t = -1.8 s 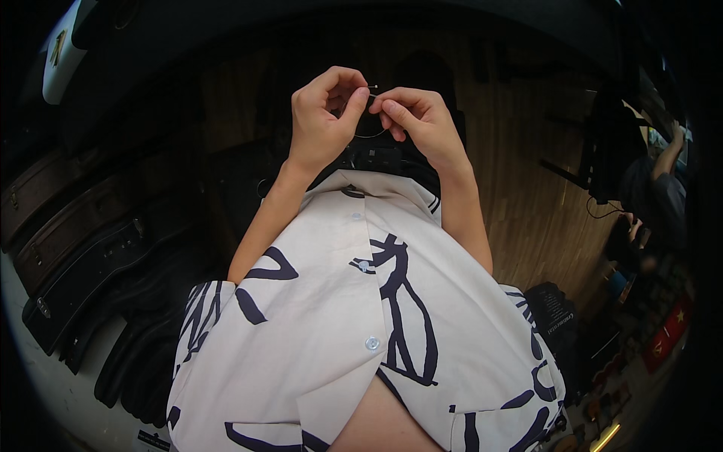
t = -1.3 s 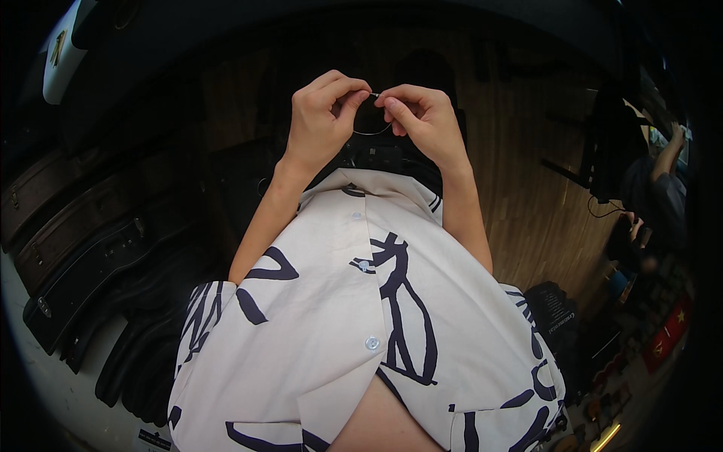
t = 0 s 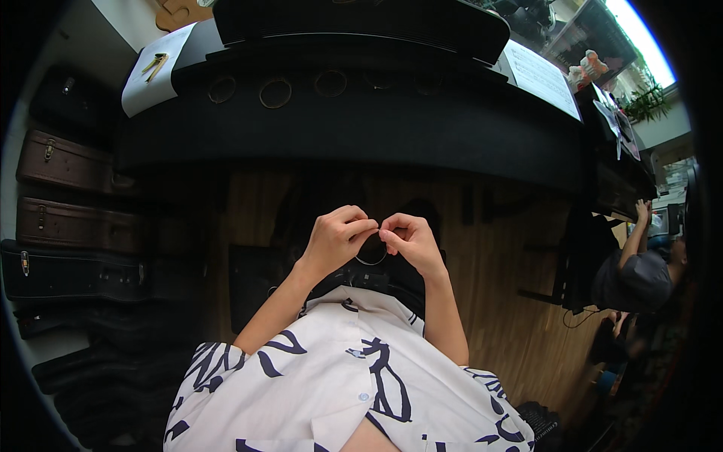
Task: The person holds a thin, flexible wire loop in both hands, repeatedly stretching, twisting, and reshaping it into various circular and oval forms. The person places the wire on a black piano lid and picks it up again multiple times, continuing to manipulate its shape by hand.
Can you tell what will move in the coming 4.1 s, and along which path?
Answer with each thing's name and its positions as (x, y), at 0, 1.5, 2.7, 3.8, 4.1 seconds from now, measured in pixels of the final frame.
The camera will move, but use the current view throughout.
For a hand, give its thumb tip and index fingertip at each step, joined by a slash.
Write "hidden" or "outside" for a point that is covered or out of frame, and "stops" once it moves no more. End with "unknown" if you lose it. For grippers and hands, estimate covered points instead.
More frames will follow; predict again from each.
thin silver wire coil: (371, 247) (462, 107) (461, 102) stops
left hand: (372, 229)/(373, 225) (443, 129)/(445, 103) (448, 126)/(447, 97) (426, 140)/(428, 118) (376, 128)/(372, 104)
right hand: (382, 232)/(382, 235) (464, 105)/(464, 111) (466, 106)/(466, 114) (464, 120)/(469, 105) (458, 124)/(468, 105)

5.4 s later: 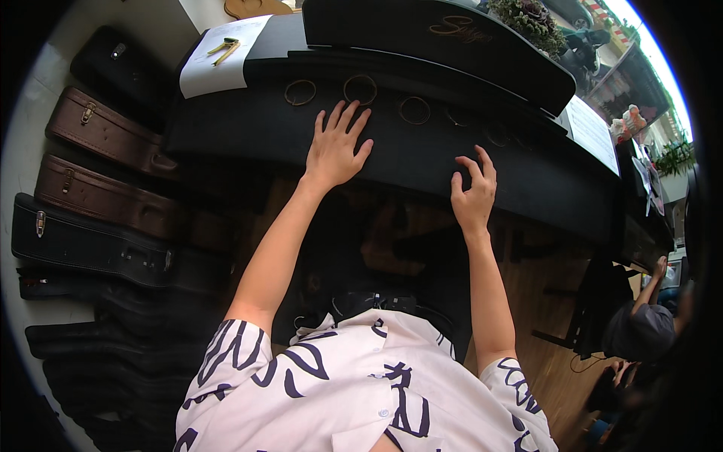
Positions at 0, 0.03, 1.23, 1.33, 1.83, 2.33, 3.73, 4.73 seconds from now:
bronze wire string: (299, 93) (299, 93) (306, 99) (309, 102) (316, 109) (414, 149) (423, 155) (431, 149)
left hand: (367, 140)/(365, 110) (367, 141)/(366, 111) (304, 115)/(303, 108) (305, 116)/(304, 110) (318, 118)/(318, 115) (414, 138)/(414, 130) (409, 130)/(416, 136) (406, 131)/(410, 132)
right hand: (458, 173)/(461, 157) (445, 172)/(445, 157) (363, 145)/(366, 116) (364, 146)/(365, 118) (365, 145)/(364, 123) (423, 138)/(416, 135) (435, 148)/(431, 148) (441, 145)/(434, 144)

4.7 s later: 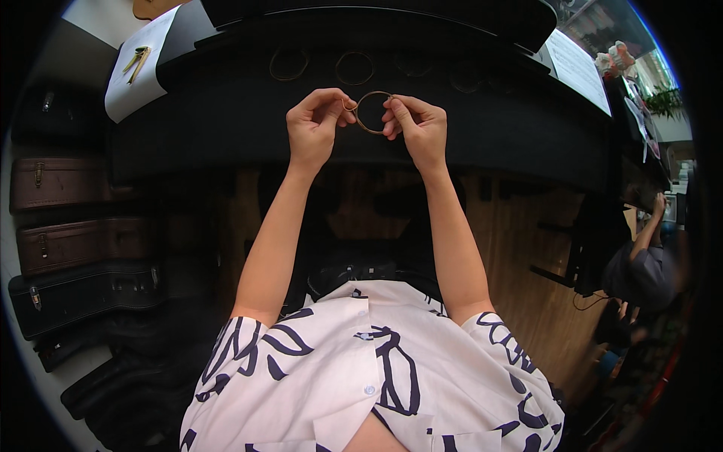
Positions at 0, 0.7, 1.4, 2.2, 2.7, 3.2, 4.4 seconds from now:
bronze wire string: (376, 113) (410, 179) (495, 277) (502, 280) (496, 286) (491, 280) (488, 300)
left hand: (344, 97)/(349, 96) (404, 159)/(411, 160) (498, 265)/(498, 263) (508, 262)/(506, 263) (503, 272)/(499, 272) (491, 253)/(490, 253) (497, 290)/(506, 286)
right hand: (392, 103)/(383, 103) (428, 165)/(417, 166) (505, 272)/(500, 267) (514, 276)/(508, 271) (505, 281)/(496, 278) (505, 286)/(499, 283) (500, 296)/(494, 291)

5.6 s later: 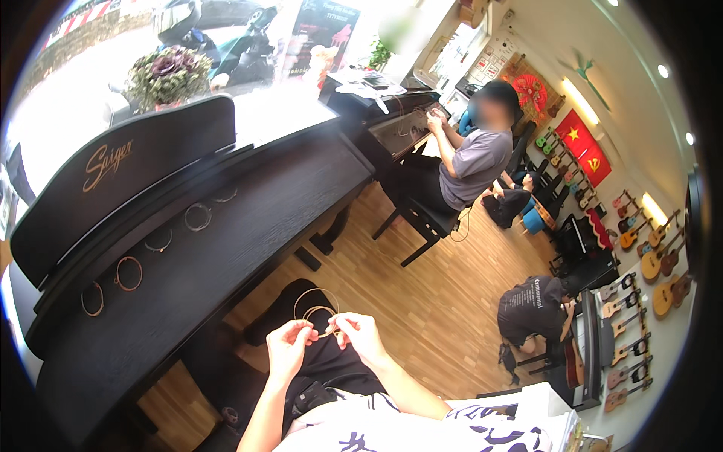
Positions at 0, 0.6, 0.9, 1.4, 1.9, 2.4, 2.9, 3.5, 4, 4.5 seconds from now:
bronze wire string: (317, 313) (307, 316) (281, 311) (280, 306) (212, 341) (134, 329) hidden (19, 270) (32, 260) (30, 270)
left hand: (309, 328)/(312, 327) (289, 327)/(293, 325) (252, 307)/(262, 309) (192, 350)/(193, 352) (86, 406)/(93, 411) (94, 413)/(100, 411) (89, 436)/(82, 424) (39, 336)/(34, 323) (55, 317)/(54, 316) (62, 326)/(59, 321)
right hand: (338, 319)/(330, 321) (317, 321)/(311, 325) (330, 275)/(321, 287) (393, 237)/(389, 246) (413, 206)/(415, 216) outside (59, 98)/(68, 87) (15, 243)/(8, 246) (27, 224)/(25, 223) (28, 222)/(24, 216)

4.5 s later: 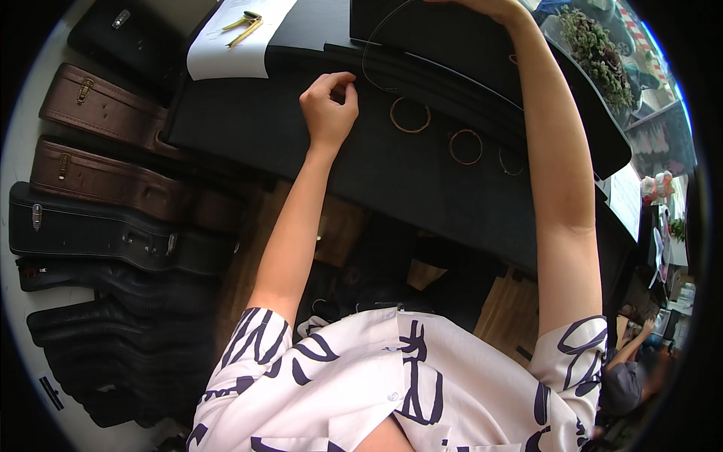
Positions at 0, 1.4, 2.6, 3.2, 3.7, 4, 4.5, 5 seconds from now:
bronze wire string: (382, 23) (394, 35) (368, 31) (413, 28) (420, 24) (423, 18) (408, 14) (419, 65)
left hand: (352, 84)/(353, 78) (356, 85)/(357, 83) (369, 88)/(371, 87) (376, 89)/(377, 85) (376, 89)/(372, 79) (381, 90)/(375, 75) (377, 89)/(364, 74) (371, 103)/(357, 92)
right hand: outside outside outside (445, 1)/(434, 2) (433, 1)/(421, 5) (452, 15)/(446, 16) outside (489, 230)/(480, 235)

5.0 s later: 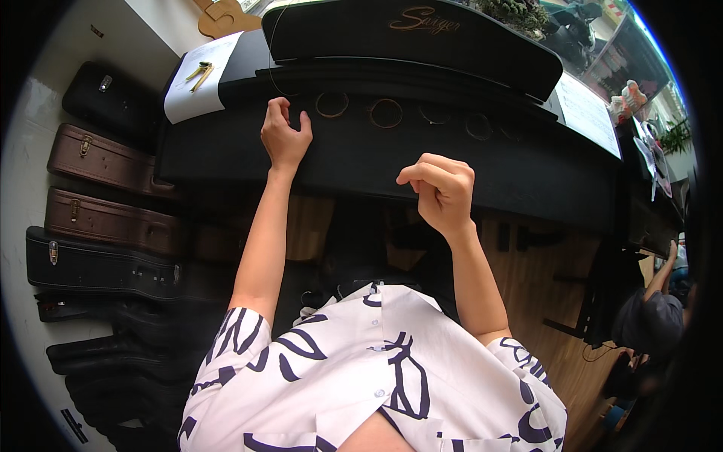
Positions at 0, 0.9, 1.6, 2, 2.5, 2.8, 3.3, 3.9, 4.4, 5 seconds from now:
bronze wire string: (332, 103) (414, 165) (421, 173) (426, 179) (424, 167) (425, 165) (425, 165) (432, 161) (465, 183) (405, 232)
left hand: (306, 111)/(291, 105) (403, 150)/(403, 154) (420, 153)/(422, 151) (413, 145)/(410, 149) (417, 155)/(419, 145) (417, 153)/(421, 142) (417, 150)/(421, 149) (414, 145)/(413, 141) (390, 163)/(371, 191) (395, 215)/(407, 221)
right hand: (420, 176)/(405, 180) (432, 160)/(427, 152) (433, 159)/(427, 158) (434, 160)/(428, 158) (439, 158)/(434, 154) (439, 157)/(434, 154) (440, 157)/(434, 155) (449, 153)/(443, 152) (463, 158)/(455, 163) (432, 226)/(429, 227)

